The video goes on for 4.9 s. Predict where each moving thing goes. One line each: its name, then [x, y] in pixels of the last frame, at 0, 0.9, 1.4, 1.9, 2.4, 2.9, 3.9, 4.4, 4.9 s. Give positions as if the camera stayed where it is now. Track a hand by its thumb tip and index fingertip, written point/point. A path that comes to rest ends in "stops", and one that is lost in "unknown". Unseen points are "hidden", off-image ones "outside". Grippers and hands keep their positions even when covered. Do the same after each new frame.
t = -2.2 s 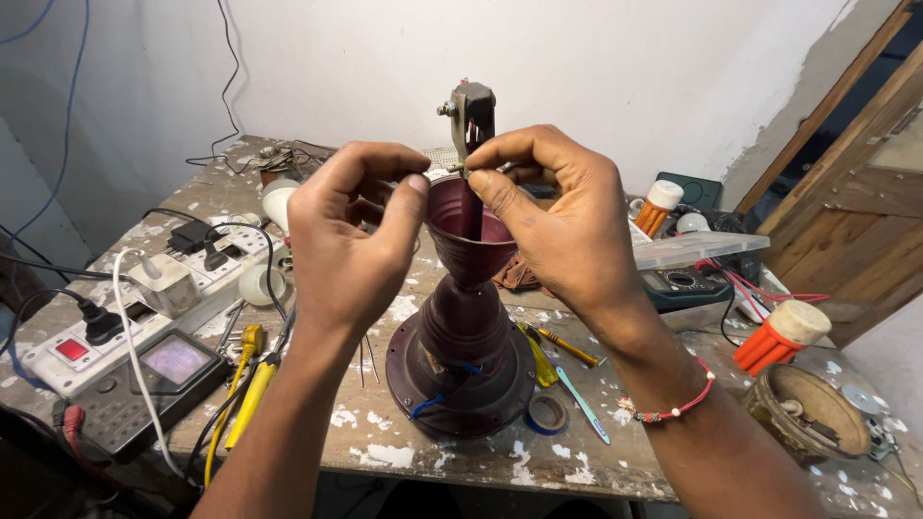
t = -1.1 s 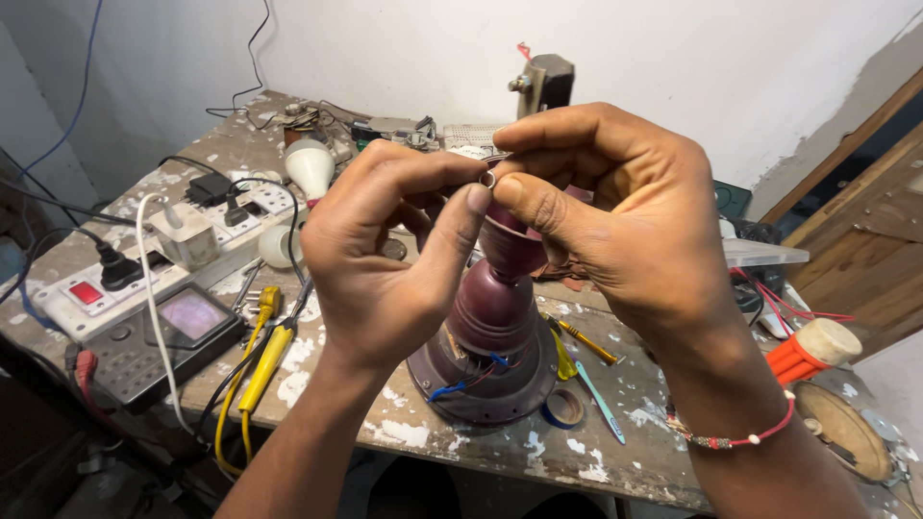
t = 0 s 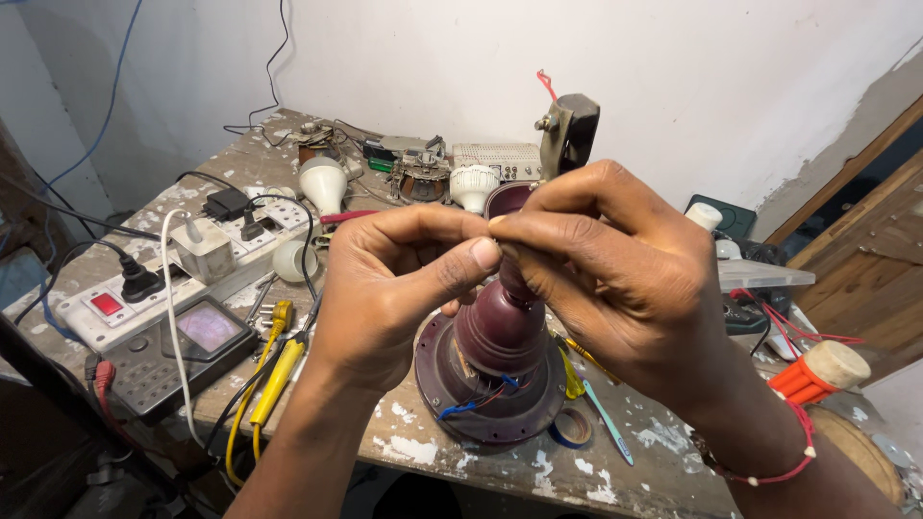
maroon ceiling fan motor with downrod and canopies: [512, 300] [527, 278] [536, 279] [543, 280] [557, 281] [577, 284] [612, 288] [627, 280] [603, 250]
small metal nut: hidden [542, 175] [547, 178] [557, 176] [561, 179] [569, 181] [591, 183] [623, 178] [607, 163]
left hand: [483, 251]/[488, 235] [533, 191]/[531, 171] [545, 195]/[546, 162] [549, 196]/[552, 164] [560, 195]/[553, 169] [568, 198]/[563, 161] [589, 196]/[578, 166] [617, 189]/[611, 160] [599, 163]/[593, 136]
right hand: [513, 252]/[507, 222] [589, 163]/[586, 146] [593, 168]/[586, 150] [597, 163]/[590, 147] [604, 170]/[598, 151] [613, 172]/[605, 156] [639, 173]/[631, 170] [661, 177]/[654, 168] [641, 173]/[638, 159]

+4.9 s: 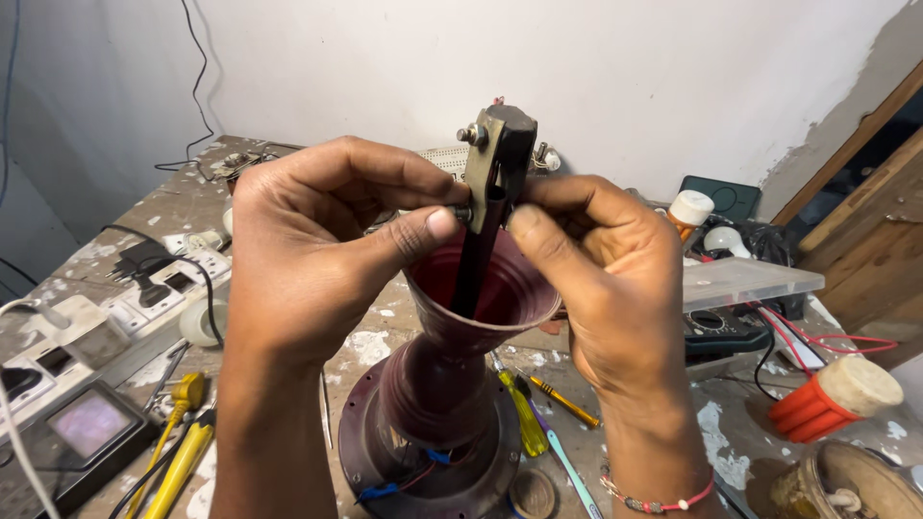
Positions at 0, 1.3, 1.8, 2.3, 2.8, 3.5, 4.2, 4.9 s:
maroon ceiling fan motor with downrod and canopies: [454, 353] [474, 384] [512, 399] [527, 394] [474, 325] [415, 273] [407, 272] [381, 275]
small metal nut: [461, 213] [469, 243] [457, 251] [469, 243] hidden hidden [422, 126] [395, 135]
left hand: [447, 215]/[435, 177] [463, 254]/[449, 236] [445, 262]/[412, 205] [455, 245]/[435, 220] [492, 162]/[493, 153] [426, 128]/[423, 109] [417, 136]/[421, 128] [366, 112]/[377, 111]
right hand: [521, 218]/[518, 196] [529, 238]/[529, 213] [529, 253]/[522, 240] [540, 250]/[529, 240] [539, 182]/[534, 192] [457, 140]/[460, 142] [452, 141]/[455, 146] [427, 147]/[432, 149]

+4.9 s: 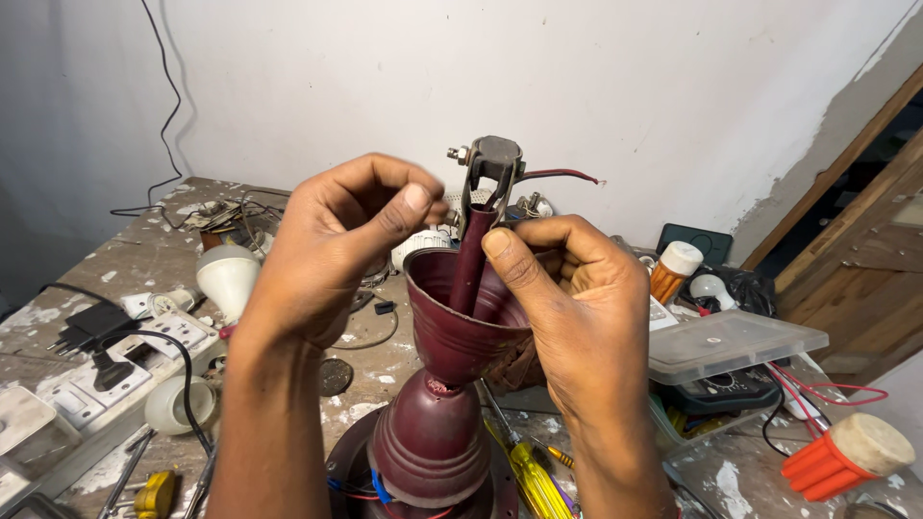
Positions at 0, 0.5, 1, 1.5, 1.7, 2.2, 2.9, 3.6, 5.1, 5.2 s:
maroon ceiling fan motor with downrod and canopies: [444, 383] [434, 401] [437, 404] [431, 411] stops
small metal nut: [454, 222] [436, 233] [434, 238] [432, 243] [431, 245] [428, 244] [429, 248] [433, 241] [430, 246] [425, 248]
left hand: [428, 200]/[435, 196] [432, 246]/[429, 218] [436, 245]/[425, 231] [430, 251]/[428, 240] [429, 258]/[423, 227] [414, 243]/[421, 237] [420, 255]/[421, 242] [427, 253]/[423, 256] [432, 255]/[418, 253] [433, 263]/[421, 242]
right hand: [497, 239]/[497, 238] [486, 267]/[496, 227] [479, 259]/[485, 255] [475, 269]/[497, 209] [475, 275]/[492, 224] [475, 268]/[487, 216] [475, 281]/[488, 229] [481, 263]/[486, 219] [484, 265]/[491, 237] [485, 263]/[488, 245]

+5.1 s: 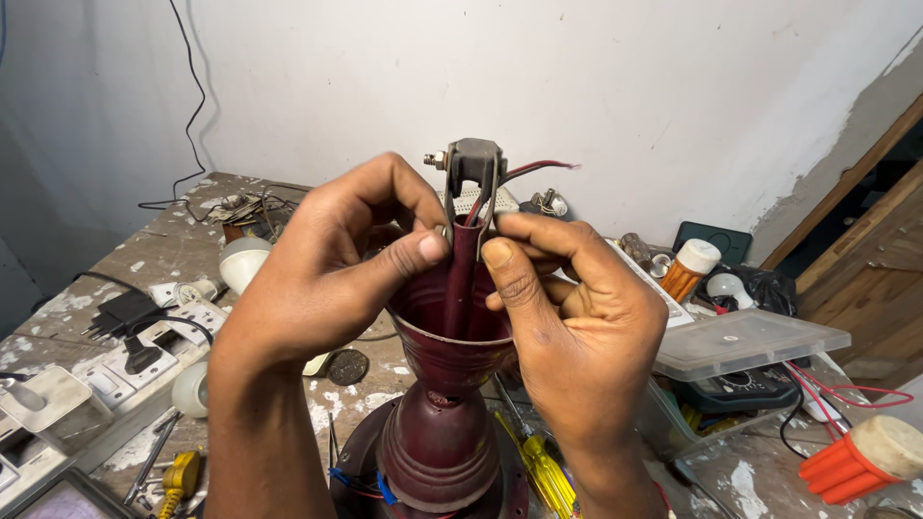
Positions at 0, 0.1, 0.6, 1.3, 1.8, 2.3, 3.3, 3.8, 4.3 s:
left hand: [444, 241]/[431, 239] [445, 248]/[433, 228] [450, 248]/[438, 238] [432, 236]/[432, 232] [438, 248]/[431, 222] [439, 247]/[430, 227] [430, 260]/[421, 226] [441, 244]/[432, 244] [444, 237]/[439, 235]
right hand: [496, 250]/[503, 223] [496, 249]/[500, 232] [499, 247]/[501, 236] [497, 248]/[496, 235] [495, 258]/[493, 244] [499, 251]/[488, 253] [494, 256]/[488, 271] [501, 249]/[499, 255] [500, 249]/[500, 257]

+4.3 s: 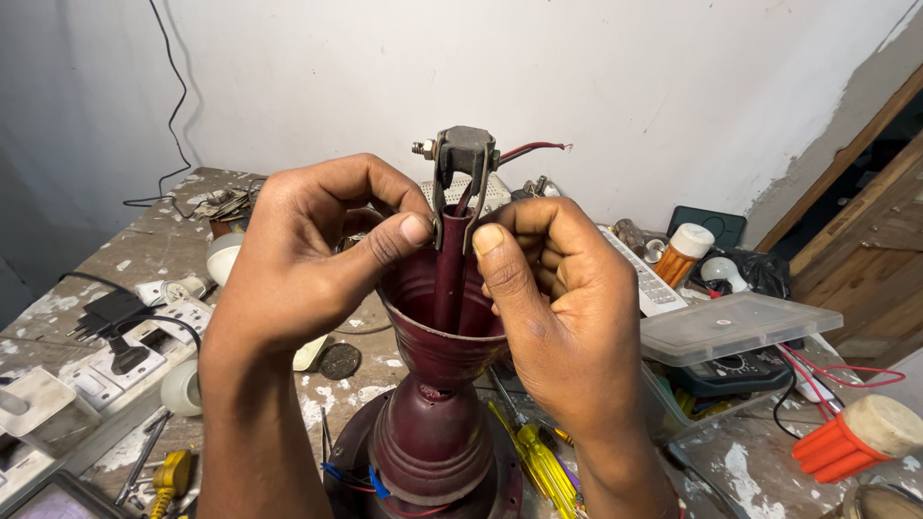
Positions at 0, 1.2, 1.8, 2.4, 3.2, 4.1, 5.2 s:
maroon ceiling fan motor with downrod and canopies: [434, 389] [451, 392] [451, 391] [408, 427] [410, 414] [419, 377] [450, 389]
rust-brown cloth rag: hidden hidden [562, 342] [550, 343] [562, 298] [919, 199] [544, 252]
left hand: [428, 225]/[423, 223] [457, 229]/[432, 234] [463, 215]/[433, 224] [450, 244]/[415, 243] [433, 228]/[424, 241] [429, 201]/[424, 222] [454, 218]/[446, 232]
right hand: [485, 236]/[486, 245] [495, 231]/[491, 230] [568, 262]/[575, 241] [543, 315]/[559, 287] [534, 309]/[556, 258] [837, 164]/[885, 132] [534, 204]/[549, 183]

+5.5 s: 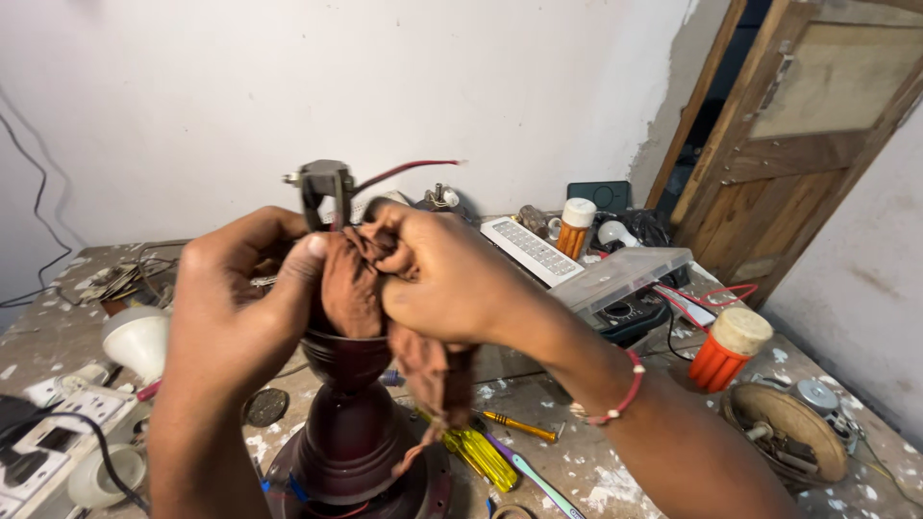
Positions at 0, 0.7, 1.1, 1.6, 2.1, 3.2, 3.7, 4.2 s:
maroon ceiling fan motor with downrod and canopies: [346, 392] [335, 418] [334, 428] [332, 434] [357, 423] [373, 430] [375, 428] [366, 433]
rust-brown cloth rag: [378, 296] [406, 326] [316, 270] [336, 273] [363, 246] [437, 301] [341, 255] [392, 250]
left hand: [319, 241]/[317, 245] [337, 256]/[311, 269] [347, 267]/[303, 282] [334, 281]/[305, 283] [355, 315]/[345, 284] [363, 319]/[368, 304] [371, 317]/[363, 310] [356, 315]/[351, 314]
right hand: [397, 283]/[378, 263] [380, 240]/[390, 230] [309, 248]/[340, 183] [321, 242]/[344, 199] [374, 236]/[364, 212] [412, 298]/[408, 290] [325, 237]/[321, 207] [380, 229]/[420, 260]

